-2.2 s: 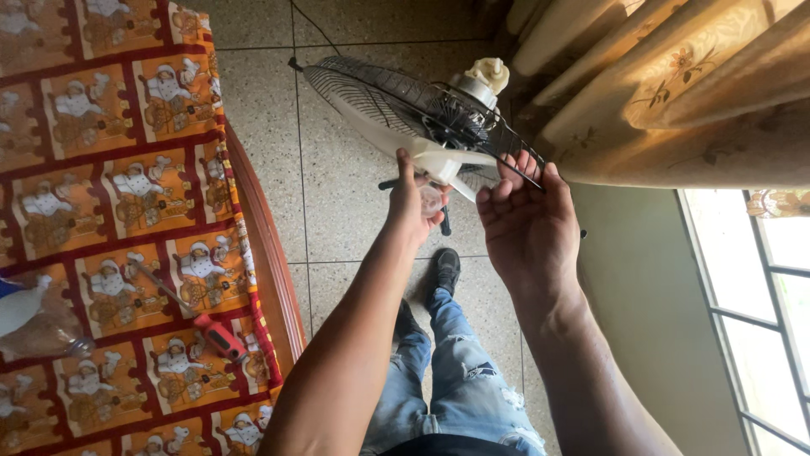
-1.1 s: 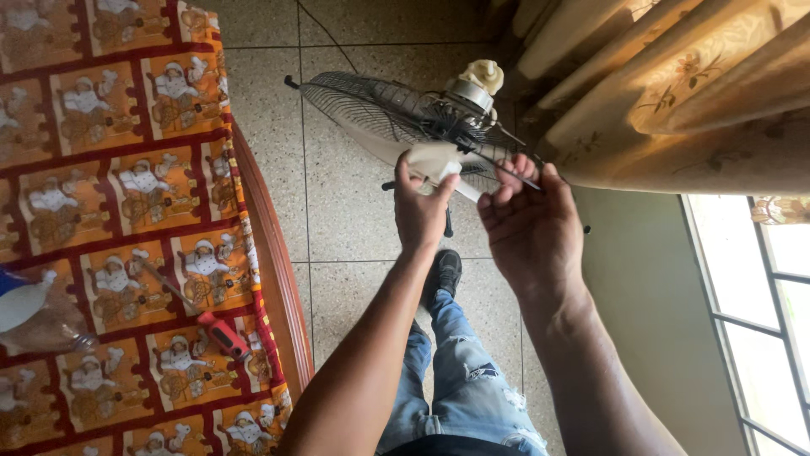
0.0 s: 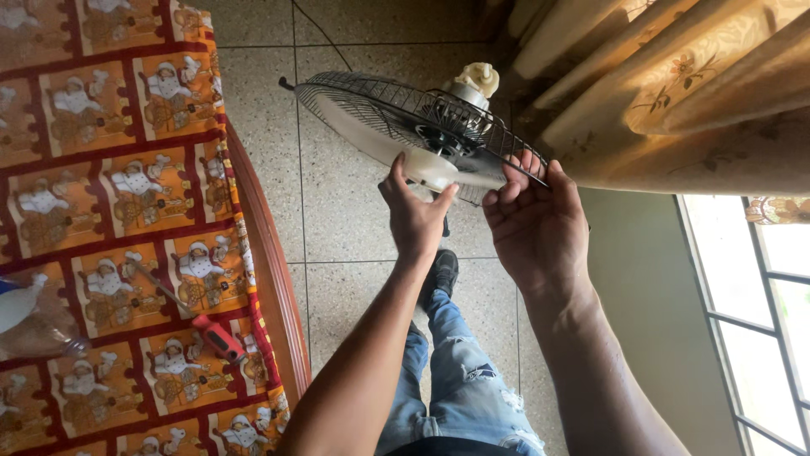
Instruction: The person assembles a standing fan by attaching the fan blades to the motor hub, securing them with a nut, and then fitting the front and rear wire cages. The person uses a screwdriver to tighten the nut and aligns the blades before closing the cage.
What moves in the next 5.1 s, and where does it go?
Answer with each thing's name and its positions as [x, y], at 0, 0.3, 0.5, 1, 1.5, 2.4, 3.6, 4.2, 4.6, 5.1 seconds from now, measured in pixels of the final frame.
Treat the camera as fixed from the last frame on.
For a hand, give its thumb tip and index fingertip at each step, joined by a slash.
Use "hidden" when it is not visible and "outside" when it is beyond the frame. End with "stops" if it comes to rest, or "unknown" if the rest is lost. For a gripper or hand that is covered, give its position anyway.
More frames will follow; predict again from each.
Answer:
white fan blades: [429, 168] [432, 166] [436, 172] [441, 166] [428, 160] [433, 161] [431, 156] stops
translucent plastic blade nut: hidden hidden hidden [426, 218] [417, 214] [427, 189] [422, 176] [426, 178] [423, 173] [423, 171]
left hand: [456, 187]/[398, 157] [453, 185]/[409, 151] [448, 206]/[409, 162] [411, 197]/[424, 185] [410, 198]/[414, 189] [418, 175]/[424, 175] [415, 174]/[410, 165] [417, 178]/[424, 180] [418, 175]/[412, 166] [430, 177]/[412, 165]
right hand: [556, 166]/[531, 159] [555, 172]/[531, 167] [566, 172]/[540, 165] [613, 163]/[536, 152] [435, 197]/[457, 129] [440, 181]/[459, 135] [446, 185]/[456, 131] stops

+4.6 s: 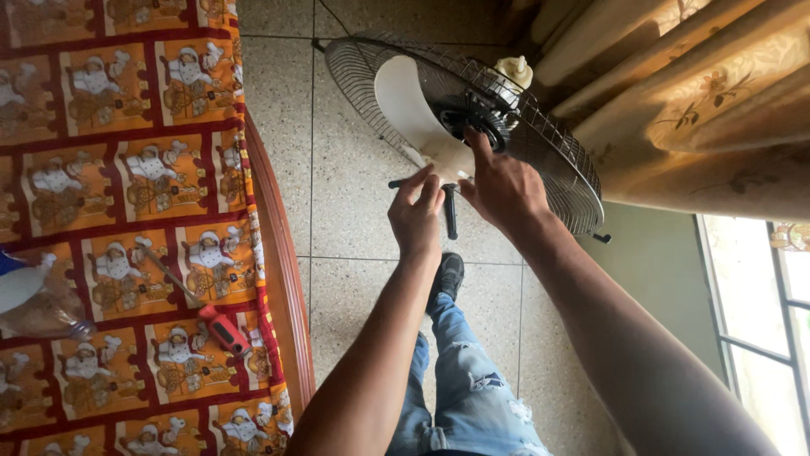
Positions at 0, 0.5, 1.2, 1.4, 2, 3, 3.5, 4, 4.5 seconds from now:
standing fan with rear wire cage: [478, 120] [480, 119] [483, 120] [485, 106] [509, 119] [512, 97] stops
white fan blades: [447, 156] [449, 155] [449, 155] [449, 147] [449, 133] [451, 136] [452, 136] stops
translucent plastic blade nut: [437, 175] [436, 173] [433, 172] [417, 171] [403, 204] [412, 216] [415, 212] [417, 210] [424, 204]
left hand: [432, 177]/[426, 168] [444, 179]/[427, 166] [445, 182]/[428, 171] [440, 172]/[425, 159] [439, 175]/[422, 157] [406, 184]/[419, 166] [435, 178]/[429, 171] [445, 171]/[431, 170] [439, 168]/[444, 160]
right hand: [459, 186]/[473, 132] [459, 186]/[476, 129] [460, 187]/[478, 132] [462, 176]/[477, 123] [455, 171]/[462, 116] [459, 180]/[468, 126] [462, 182]/[464, 125] [462, 184]/[466, 125] [464, 186]/[471, 124]

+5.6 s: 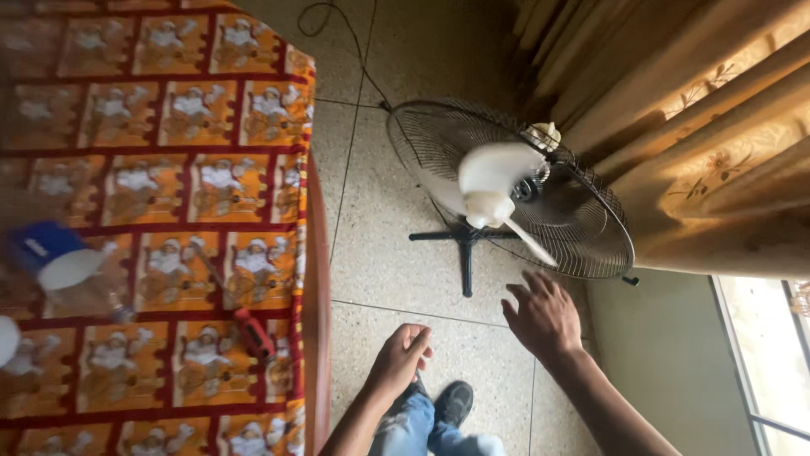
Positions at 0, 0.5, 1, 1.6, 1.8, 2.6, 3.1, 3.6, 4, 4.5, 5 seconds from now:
standing fan with rear wire cage: [529, 186] [529, 186] [529, 186] [529, 186] [529, 186] [529, 186] [529, 186] [529, 186] [529, 186] [504, 134] [502, 143]
front wire cage: hidden outside outside outside outside outside [300, 382] outside outside outside outside
left hand: [427, 334]/[428, 338] [394, 316]/[397, 318] [152, 232]/[189, 230] [70, 177]/[91, 165] [76, 174]/[89, 168] [196, 230]/[203, 199] [289, 359]/[291, 322] [330, 406]/[360, 357] [356, 379]/[370, 352] [411, 408]/[415, 373] [428, 443]/[433, 415]
right hand: [502, 301]/[510, 284] [466, 326]/[466, 307] [369, 229]/[365, 227] [394, 245]/[397, 245] [406, 255]/[409, 254] [398, 185]/[393, 160] [539, 360]/[528, 295] outside outside [622, 242]/[656, 187] [662, 197]/[650, 178]

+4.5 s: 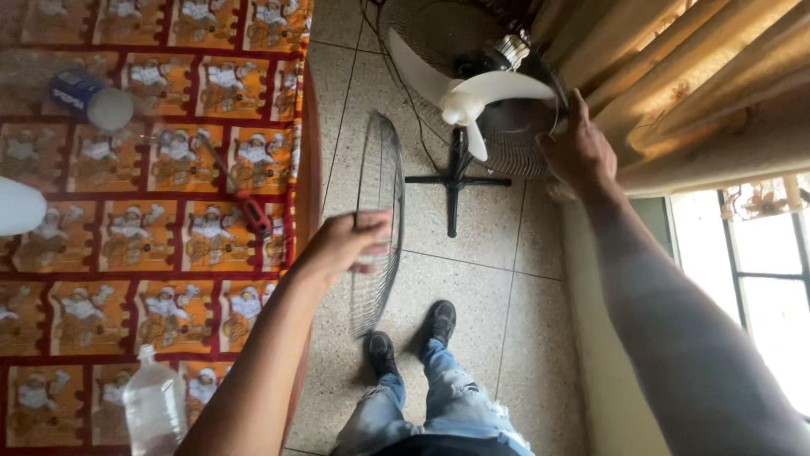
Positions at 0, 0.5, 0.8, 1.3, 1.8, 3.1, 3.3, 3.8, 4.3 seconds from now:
standing fan with rear wire cage: [487, 73] [487, 84] [486, 90] [527, 132] [517, 131] [547, 133] stops
front wire cage: [382, 228] [408, 218] [453, 181] [496, 210] [557, 212] [595, 344] [653, 406] [637, 272] [608, 151]
left hand: [383, 226]/[389, 214] [392, 249]/[400, 244] [416, 239]/[422, 236] [448, 272]/[455, 268] [474, 258]/[476, 256] [405, 222]/[411, 241] [465, 222]/[452, 241] [516, 163]/[495, 181] [539, 128]/[515, 145]
right hand: [551, 122]/[577, 78] [592, 101]/[586, 90] [587, 109]/[583, 97] [657, 123]/[641, 113] [638, 147]/[666, 109] [695, 319]/[672, 300] [708, 311]/[729, 272] [627, 262]/[689, 202] [643, 182]/[654, 162]

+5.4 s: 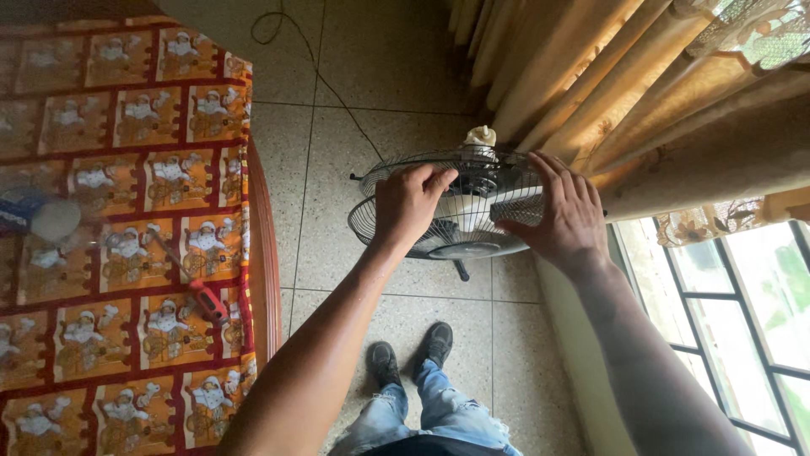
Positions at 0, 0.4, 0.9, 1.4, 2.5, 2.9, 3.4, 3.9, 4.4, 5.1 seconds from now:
front wire cage: [461, 218] [458, 220] [462, 213] [464, 210] [466, 203] [471, 203] [469, 209] [461, 209] [460, 202] [474, 192]
left hand: [456, 172]/[440, 183] [457, 170]/[444, 176] [458, 173]/[447, 176] [457, 172]/[448, 173] [450, 181]/[436, 177] [453, 178]/[443, 175] [445, 175]/[435, 173] [426, 179]/[415, 181] [422, 175]/[412, 175] [357, 191]/[365, 185]
right hand: [502, 224]/[531, 154] [515, 202]/[532, 161] [516, 204]/[532, 169] [498, 231]/[543, 153] [508, 219]/[554, 166] [583, 231]/[609, 227] [525, 243]/[587, 220] [520, 242]/[570, 196] [501, 225]/[543, 177] [510, 211]/[532, 156]

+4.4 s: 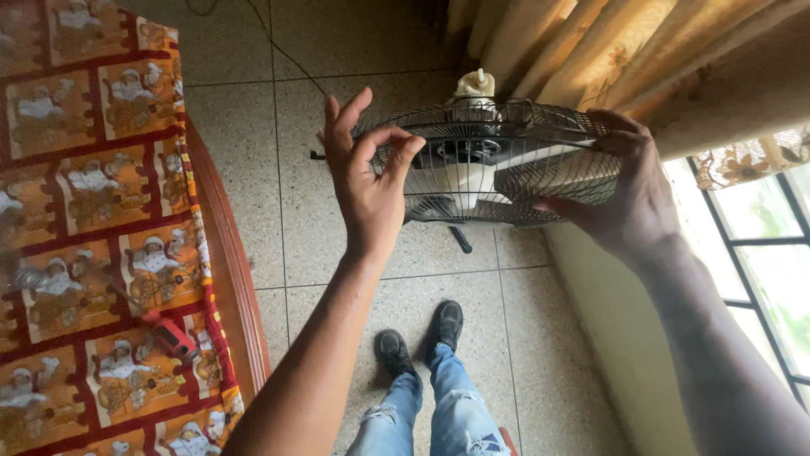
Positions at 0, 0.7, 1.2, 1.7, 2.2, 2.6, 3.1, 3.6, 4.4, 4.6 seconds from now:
front wire cage: [481, 177] [491, 159] [484, 162] [482, 164] [477, 161] [482, 164] [477, 156] [470, 163] stops
left hand: [424, 144]/[408, 145] [335, 174]/[345, 164] [336, 171]/[341, 168] [338, 172]/[345, 169] [334, 176]/[337, 174] [337, 175]/[339, 171] stops
right hand: [539, 203]/[609, 127] [551, 182]/[589, 96] [552, 186]/[591, 94] [548, 196]/[573, 106] [543, 190]/[565, 110] [542, 181]/[582, 122] [540, 175]/[585, 114] [536, 183]/[572, 117] stops

